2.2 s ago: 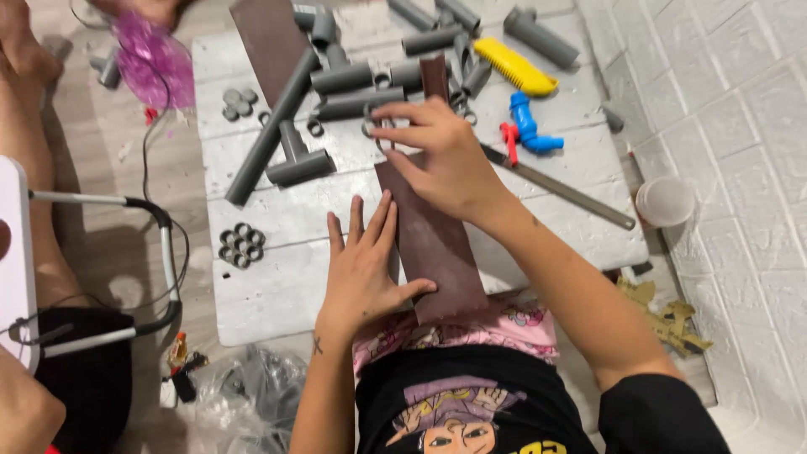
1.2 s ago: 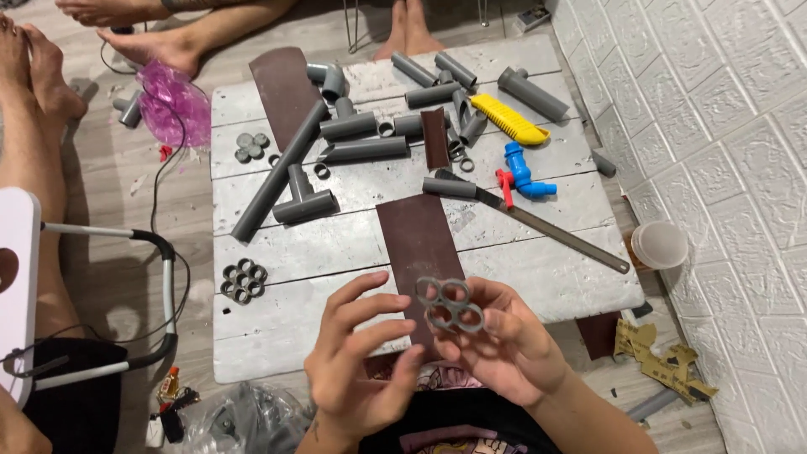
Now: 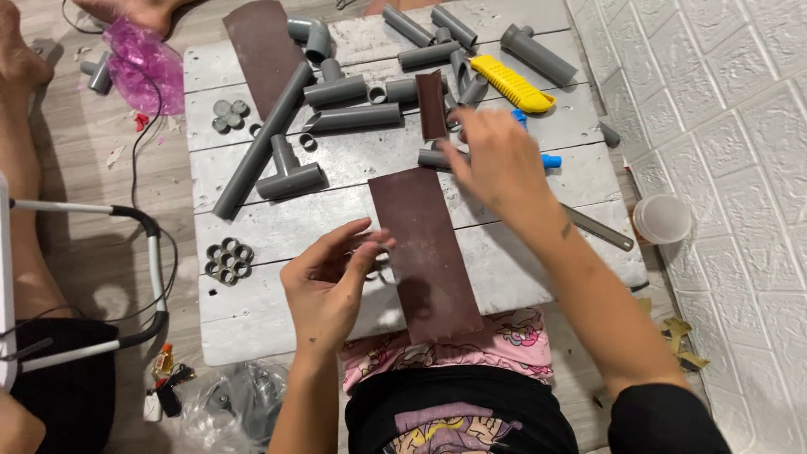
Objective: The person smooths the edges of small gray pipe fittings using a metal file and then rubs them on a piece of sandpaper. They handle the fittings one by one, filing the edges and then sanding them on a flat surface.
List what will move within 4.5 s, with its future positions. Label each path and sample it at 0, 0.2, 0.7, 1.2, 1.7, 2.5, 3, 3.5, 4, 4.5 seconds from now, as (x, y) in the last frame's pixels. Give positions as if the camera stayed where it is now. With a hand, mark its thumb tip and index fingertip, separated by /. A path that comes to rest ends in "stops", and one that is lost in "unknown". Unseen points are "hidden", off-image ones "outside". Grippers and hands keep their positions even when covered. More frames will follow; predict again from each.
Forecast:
cluster of gray pipe rings: (372, 261) (390, 262) (394, 130) (410, 139) (409, 148) (409, 151) (417, 154) (405, 143) (398, 135) (406, 143)
small curled brown sandpaper piece: (431, 105) (432, 94) (441, 83) (446, 139) (445, 153) (454, 140) (470, 121) (464, 157) (460, 183) (469, 180)
left hand: (378, 245)/(370, 221) (381, 244)/(379, 233) (420, 165)/(393, 99) (431, 155)/(414, 107) (426, 160)/(414, 117) (429, 162)/(415, 122) (436, 166)/(421, 131) (426, 164)/(407, 113) (385, 142)/(413, 112) (398, 147)/(419, 125)
right hand: (445, 144)/(452, 119) (434, 109)/(458, 91) (445, 100)/(460, 68) (429, 132)/(440, 118) (425, 135)/(438, 132) (433, 129)/(439, 132) (437, 114)/(448, 111) (423, 139)/(433, 142) (419, 145)/(414, 146) (423, 155)/(412, 160)

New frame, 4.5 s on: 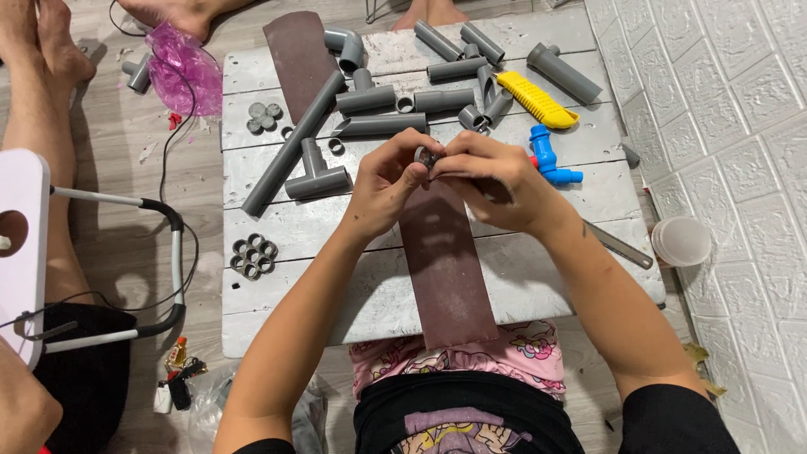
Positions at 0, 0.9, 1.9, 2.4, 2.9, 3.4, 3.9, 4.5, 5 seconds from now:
cluster of gray pipe rings: (426, 159) (413, 147) (417, 135) (419, 141) (414, 137) (427, 145) (420, 136) (422, 143) (416, 141)
small curled brown sandpaper piece: (485, 188) (456, 209) (476, 149) (470, 177) (463, 149) (468, 132) (455, 140) (462, 153) (459, 121)
left hand: (419, 162)/(439, 143) (402, 156)/(420, 133) (398, 140)/(416, 109) (403, 142)/(423, 122) (404, 142)/(416, 112) (438, 163)/(421, 121) (432, 151)/(419, 113) (434, 155)/(424, 118) (406, 138)/(424, 113)
right hand: (442, 170)/(431, 174) (432, 170)/(426, 167) (462, 131)/(457, 122) (440, 152)/(434, 147) (457, 134)/(453, 134) (470, 128)/(471, 138) (460, 137)/(452, 145) (449, 139)/(443, 146) (474, 127)/(448, 93)

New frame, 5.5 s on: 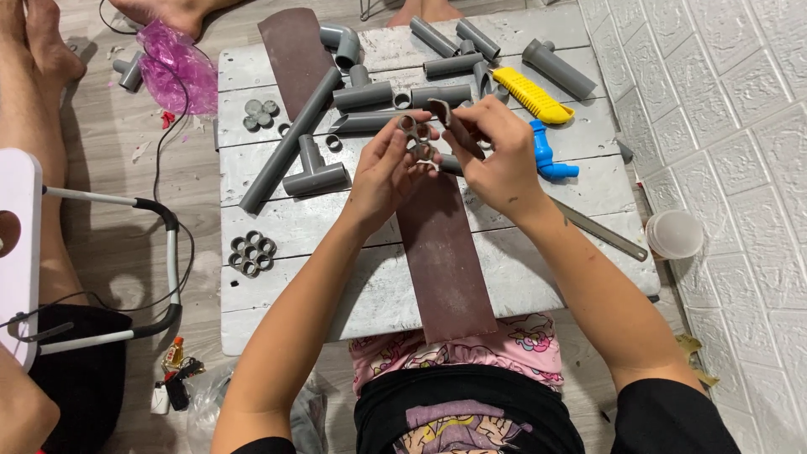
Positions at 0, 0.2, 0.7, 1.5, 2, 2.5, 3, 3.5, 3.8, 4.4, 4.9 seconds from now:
small curled brown sandpaper piece: (454, 126) (449, 128) (440, 128) (453, 145) (447, 156) (472, 92) (481, 103) hidden hidden hidden (490, 127)
left hand: (400, 130)/(426, 111) (417, 142)/(425, 114) (429, 153)/(426, 121) (436, 157)/(428, 116) (436, 158)/(426, 116) (417, 144)/(422, 115) (416, 143)/(422, 120) (419, 146)/(421, 109) (428, 146)/(428, 106) (421, 146)/(422, 105) (412, 137)/(419, 116)
right hand: (445, 126)/(445, 119) (441, 129)/(446, 130) (443, 130)/(437, 127) (438, 136)/(435, 137) (439, 138)/(433, 142) (495, 117)/(475, 72) (497, 108)/(475, 99) (442, 134)/(436, 115) (437, 147)/(430, 134) (437, 142)/(432, 132) (480, 103)/(466, 89)

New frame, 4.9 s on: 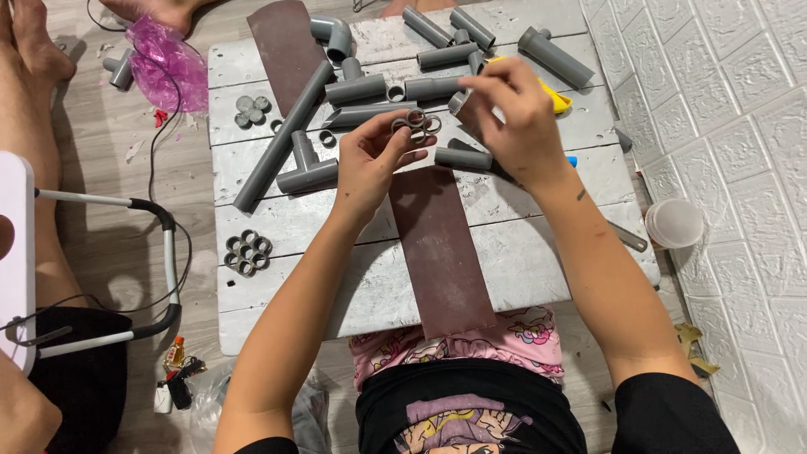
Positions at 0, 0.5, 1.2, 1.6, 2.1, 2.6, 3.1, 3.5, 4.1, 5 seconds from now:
cluster of gray pipe rings: (416, 127) (399, 115) (378, 102) (361, 98) (356, 93) (367, 98) (375, 100) (385, 111) (388, 114) (390, 116)
yellow utility knife: (537, 90) (523, 86) (448, 131) (428, 133) (444, 127) (457, 114) (437, 143) hidden hidden (411, 141)
left hand: (409, 134)/(416, 112) (393, 124)/(396, 102) (381, 119)/(368, 79) (356, 107)/(352, 77) (359, 109)/(349, 74) (368, 110)/(356, 75) (375, 114)/(366, 77) (384, 120)/(374, 76) (385, 125)/(381, 89) (396, 134)/(394, 93)
right hand: (478, 98)/(463, 84) (520, 95)/(525, 68) (455, 144)/(433, 99) (433, 179)/(415, 104) (446, 140)/(426, 115) (447, 129)/(435, 111) (433, 159)/(418, 117) (435, 160)/(415, 121) (438, 161)/(416, 125) (432, 173)/(418, 132)

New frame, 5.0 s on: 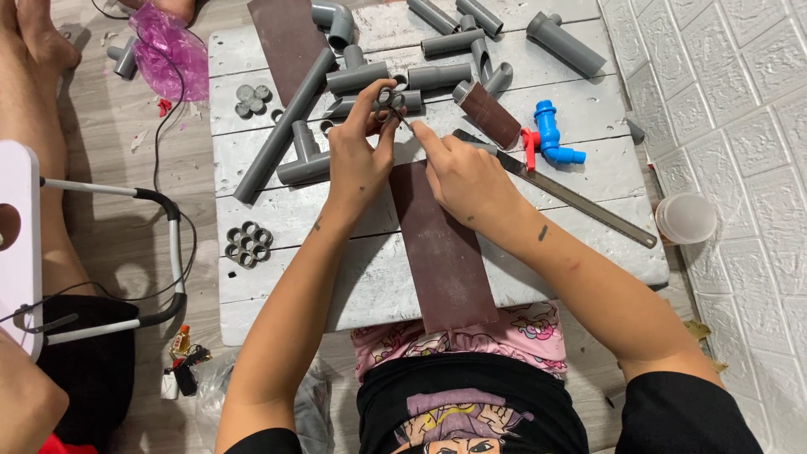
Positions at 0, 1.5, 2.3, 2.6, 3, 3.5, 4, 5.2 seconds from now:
cluster of gray pipe rings: (391, 103) (394, 111) (412, 115) (418, 124) (418, 145) (421, 155) (421, 154) (415, 122)
yellow utility knife: (411, 130) (514, 77) (535, 98) stops
left hand: (397, 122)/(394, 79) (396, 111)/(409, 117) (404, 119)/(416, 105) (396, 113)/(413, 109) (412, 129)/(416, 126) (410, 130)/(414, 142) (413, 136)/(421, 140) (399, 117)/(400, 111)
right hand: (435, 162)/(420, 120) (517, 95)/(519, 65) (433, 119)/(423, 105) (432, 120)/(427, 118) (432, 134)/(424, 135) (427, 147)/(420, 148) (430, 142)/(423, 144) (439, 132)/(418, 121)

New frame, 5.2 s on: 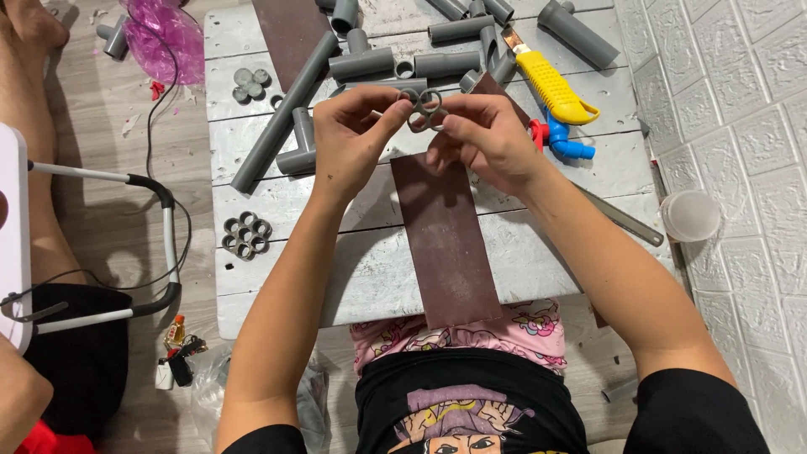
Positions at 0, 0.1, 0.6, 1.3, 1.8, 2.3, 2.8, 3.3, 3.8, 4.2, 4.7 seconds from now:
cluster of gray pipe rings: (422, 110) (422, 113) (422, 123) (423, 136) (427, 137) (422, 139) (425, 145) (420, 147) (444, 148) (466, 255) (473, 243)
left hand: (406, 104)/(407, 98) (407, 106)/(407, 97) (407, 120)/(413, 97) (426, 127)/(428, 122) (415, 120)/(417, 126) (375, 97)/(377, 99) (411, 134)/(404, 129) (422, 136)/(414, 140) (403, 131)/(399, 134) (389, 132)/(386, 141) (458, 273)/(424, 218)
right hand: (447, 121)/(425, 108) (444, 126)/(427, 113) (450, 133)/(445, 139) (441, 120)/(439, 130) (431, 125)/(432, 136) (441, 127)/(440, 132) (440, 135)/(437, 139) (431, 143)/(431, 146) (454, 170)/(459, 162) (468, 268)/(468, 248) (467, 259)/(470, 224)

